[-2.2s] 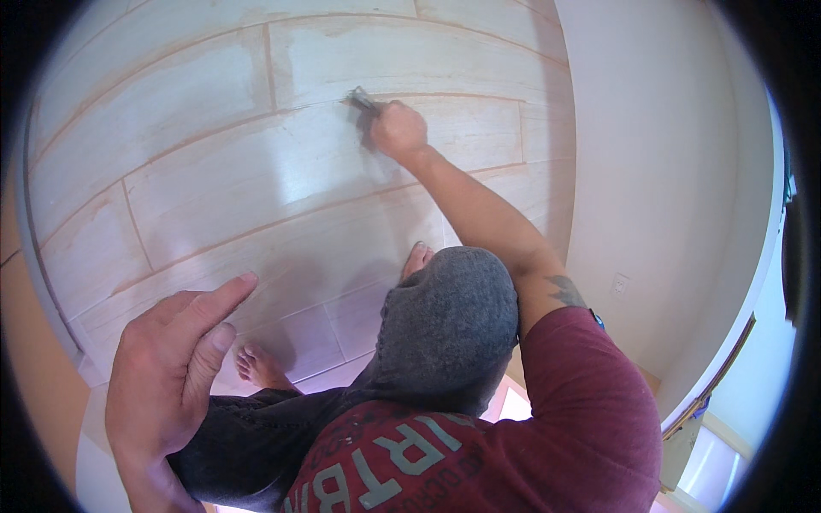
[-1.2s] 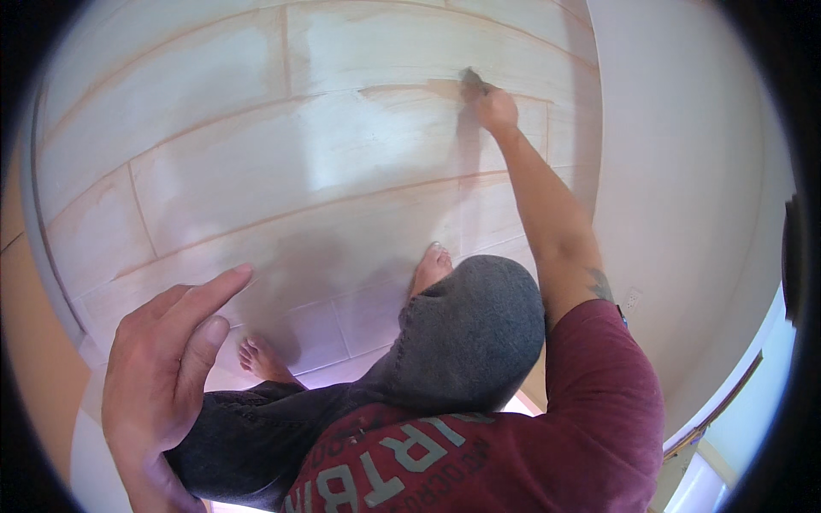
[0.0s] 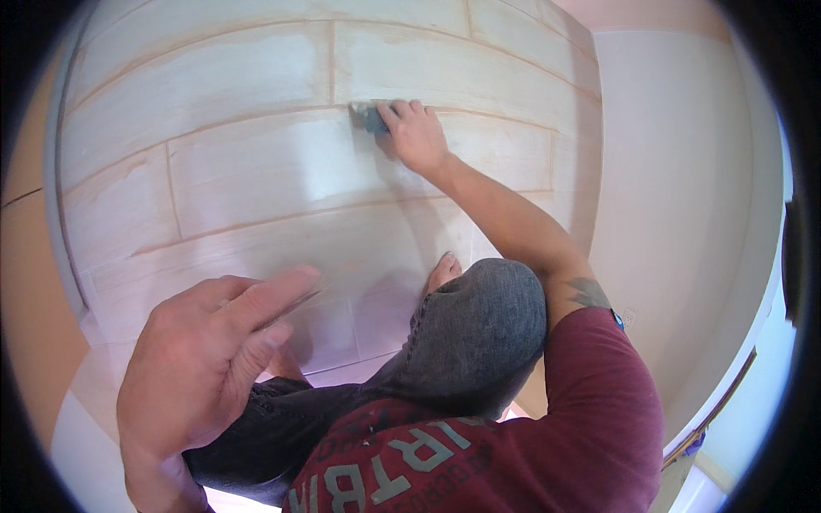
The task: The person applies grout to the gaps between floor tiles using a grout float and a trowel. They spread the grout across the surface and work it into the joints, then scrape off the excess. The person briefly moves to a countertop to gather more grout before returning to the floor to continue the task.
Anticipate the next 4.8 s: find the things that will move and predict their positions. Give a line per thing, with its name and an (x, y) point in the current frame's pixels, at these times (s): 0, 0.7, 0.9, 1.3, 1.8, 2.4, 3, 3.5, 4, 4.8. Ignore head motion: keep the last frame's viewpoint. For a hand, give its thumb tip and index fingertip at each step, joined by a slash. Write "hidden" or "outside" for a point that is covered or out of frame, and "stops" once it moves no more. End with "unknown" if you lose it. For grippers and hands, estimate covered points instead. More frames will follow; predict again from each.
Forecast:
dark grout-smeared scraper: (369, 117) (395, 142) (393, 134) (390, 134) (410, 116) (459, 100) (491, 111) (434, 109) (372, 118) (349, 130)
shiny steel scraper: (293, 305) (305, 269) (314, 276) (322, 294) (330, 286) (319, 265) (335, 249) (335, 251) (344, 279) hidden
left hand: (280, 334)/(298, 280) (278, 292)/(293, 263) (288, 301)/(297, 274) (300, 319)/(306, 290) (305, 314)/(312, 287) (308, 287)/(317, 254) (324, 263)/(332, 240) (315, 275)/(326, 251) (319, 309)/(327, 284) (328, 313)/(345, 279)
right hand: (386, 141)/(381, 107) (404, 147)/(399, 144) (402, 130)/(395, 131) (399, 130)/(391, 130) (416, 114)/(412, 116) (463, 96)/(461, 97) (492, 113)/(492, 110) (439, 118)/(440, 113) (388, 142)/(386, 122) (365, 142)/(363, 139)

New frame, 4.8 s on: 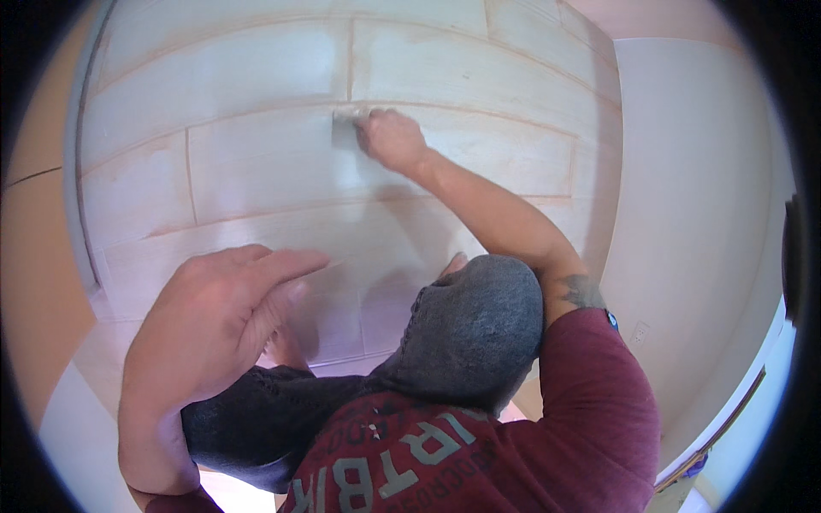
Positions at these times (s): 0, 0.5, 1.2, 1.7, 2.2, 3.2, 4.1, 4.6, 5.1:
dark grout-smeared scraper: (351, 122) (379, 124) (347, 154) (618, 313) (604, 274) (474, 274) (463, 267) (503, 250) (538, 236)
shiny steel scraper: hidden hidden (347, 233) (425, 183) (440, 150) (385, 441) (337, 451) (328, 454) (330, 456)
left hand: (291, 295)/(313, 260) (297, 295)/(322, 258) (317, 244)/(326, 228) (446, 170)/(431, 162) (464, 129)/(437, 116) (369, 457)/(367, 443) (328, 469)/(313, 453) (317, 470)/(303, 454) (324, 473)/(310, 455)
right hand: (368, 133)/(366, 131) (399, 137)/(392, 122) (367, 156)/(368, 154) (626, 309)/(618, 302) (613, 275)/(609, 268) (481, 288)/(480, 269) (470, 276)/(463, 264) (513, 263)/(509, 244) (540, 247)/(539, 236)

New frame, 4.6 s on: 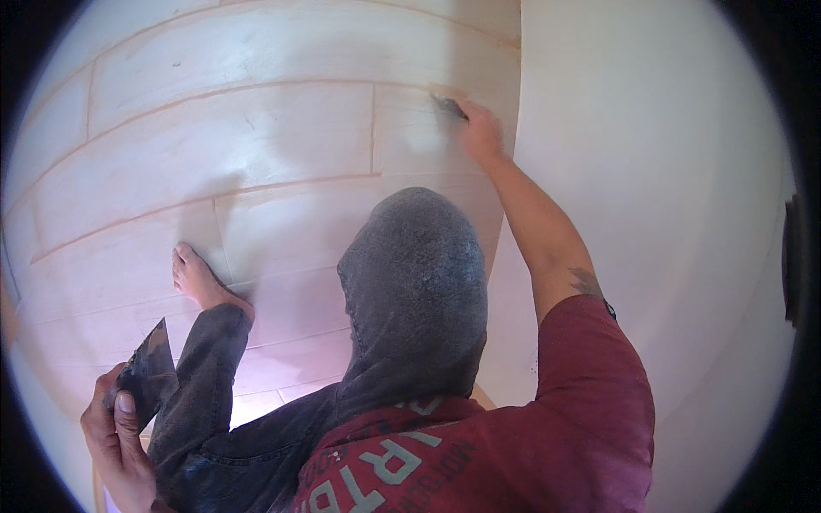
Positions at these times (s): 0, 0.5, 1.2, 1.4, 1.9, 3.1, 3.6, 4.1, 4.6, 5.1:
dark grout-smeared scraper: (450, 106) (498, 91) (470, 58) (485, 63) (490, 46) (374, 29) (366, 48) (330, 152) (382, 114) (432, 64)
shiny steel scraper: (148, 374) (125, 366) (87, 358) (83, 370) (100, 372) (94, 343) (193, 145) (254, 172) (238, 194) (251, 199)
left hand: (116, 393)/(115, 368) (98, 387)/(103, 360) (61, 366)/(70, 351) (52, 376)/(62, 359) (63, 380)/(74, 361) (67, 361)/(76, 343) (162, 124)/(183, 129) (222, 155)/(245, 150) (206, 178)/(229, 171) (222, 181)/(241, 173)
right hand: (468, 123)/(458, 99) (502, 104)/(498, 93) (485, 75)/(477, 47) (501, 78)/(486, 53) (500, 56)/(497, 50) (383, 39)/(388, 38) (356, 70)/(360, 51) (360, 169)/(307, 153) (408, 126)/(388, 104) (438, 82)/(436, 61)

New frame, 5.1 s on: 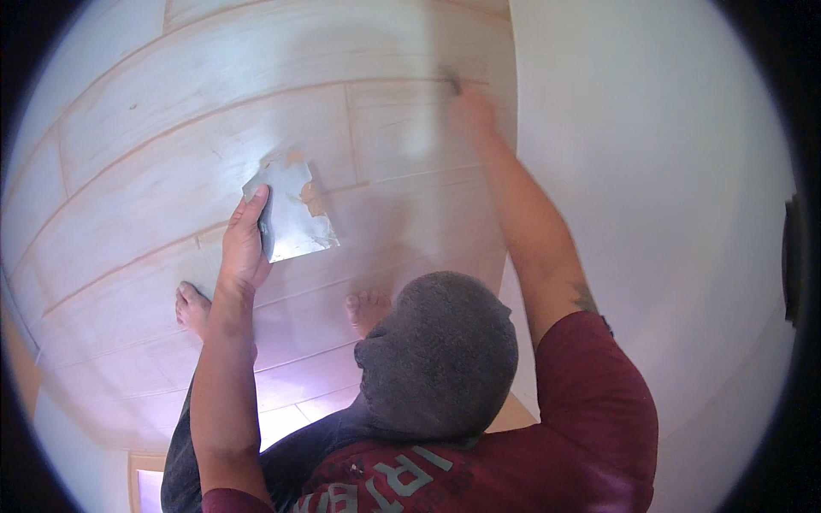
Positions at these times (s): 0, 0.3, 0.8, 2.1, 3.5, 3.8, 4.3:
dark grout-smeared scraper: (453, 83) (344, 92) (373, 91) (541, 75) (553, 79) (523, 27) (533, 35)
shiny steel scraper: (291, 206) (297, 200) (290, 189) (341, 146) (354, 149) stops
left hand: (264, 188)/(281, 181) (268, 180)/(288, 177) (250, 175)/(272, 161) (323, 125)/(319, 163) (336, 129)/(332, 169) (338, 125)/(334, 164) (340, 124)/(335, 162)
right hand: (459, 101)/(456, 80) (364, 113)/(363, 104) (395, 108)/(397, 104) (530, 76)/(534, 83) (549, 93)/(553, 96) (523, 38)/(529, 49) (548, 50)/(537, 34)

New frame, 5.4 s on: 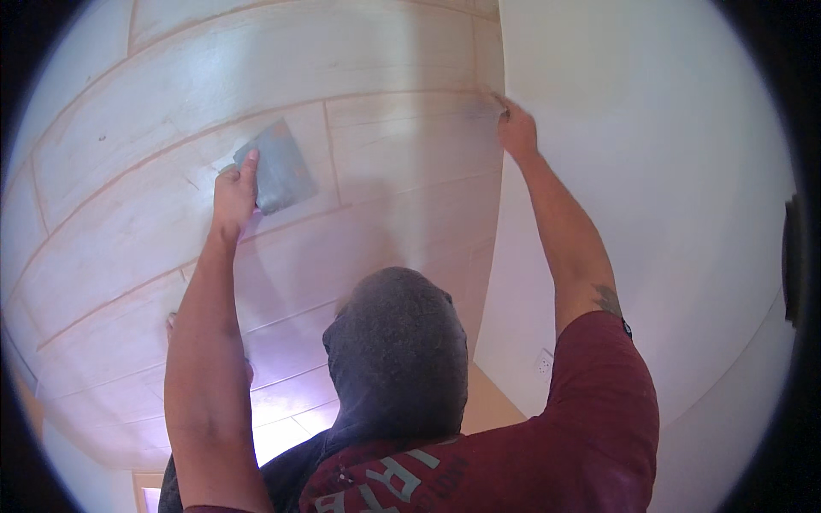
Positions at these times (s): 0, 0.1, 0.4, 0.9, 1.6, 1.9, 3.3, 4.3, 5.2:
dark grout-smeared scraper: (500, 103) (501, 96) (467, 96) (443, 122) (372, 119) (327, 201) (484, 104) (494, 111) (503, 78)
shiny steel scraper: (275, 168) (275, 169) (274, 164) (274, 165) (273, 167) (291, 180) (269, 175) stops
left hand: (254, 149)/(254, 188) (253, 151)/(254, 190) (252, 149)/(255, 185) (252, 148)/(252, 185) (257, 152)/(266, 160) (274, 165)/(288, 161) (261, 159)/(257, 164) stops
right hand: (503, 121)/(490, 96) (504, 111)/(492, 91) (477, 112)/(467, 97) (467, 132)/(449, 107) (370, 139)/(373, 123) (344, 212)/(306, 182) (498, 123)/(492, 91) (500, 122)/(488, 98) (497, 97)/(502, 93)

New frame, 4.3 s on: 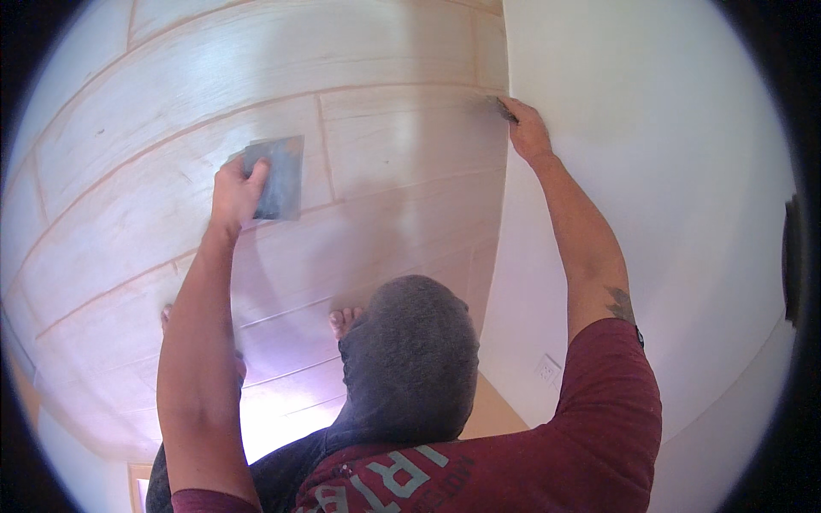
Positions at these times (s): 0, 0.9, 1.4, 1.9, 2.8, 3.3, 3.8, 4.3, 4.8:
dark grout-smeared scraper: (505, 110) (515, 76) (490, 82) (466, 177) (482, 174) (394, 203) (465, 179) (383, 177) (402, 259)
shiny steel scraper: (273, 178) (273, 176) (273, 175) (275, 174) (268, 169) (268, 168) (269, 166) (271, 166) (368, 221)
left hand: (266, 159)/(262, 164) (264, 157)/(261, 160) (264, 158)/(259, 160) (265, 156)/(259, 159) (258, 152)/(258, 155) (258, 152)/(256, 155) (261, 150)/(257, 154) (260, 151)/(261, 153) (358, 199)/(370, 206)
right hand: (512, 122)/(500, 97) (509, 96)/(514, 91) (487, 100)/(498, 104) (460, 191)/(459, 172) (478, 190)/(473, 170) (415, 213)/(403, 185) (465, 192)/(461, 171) (399, 198)/(394, 177) (399, 262)/(392, 230)

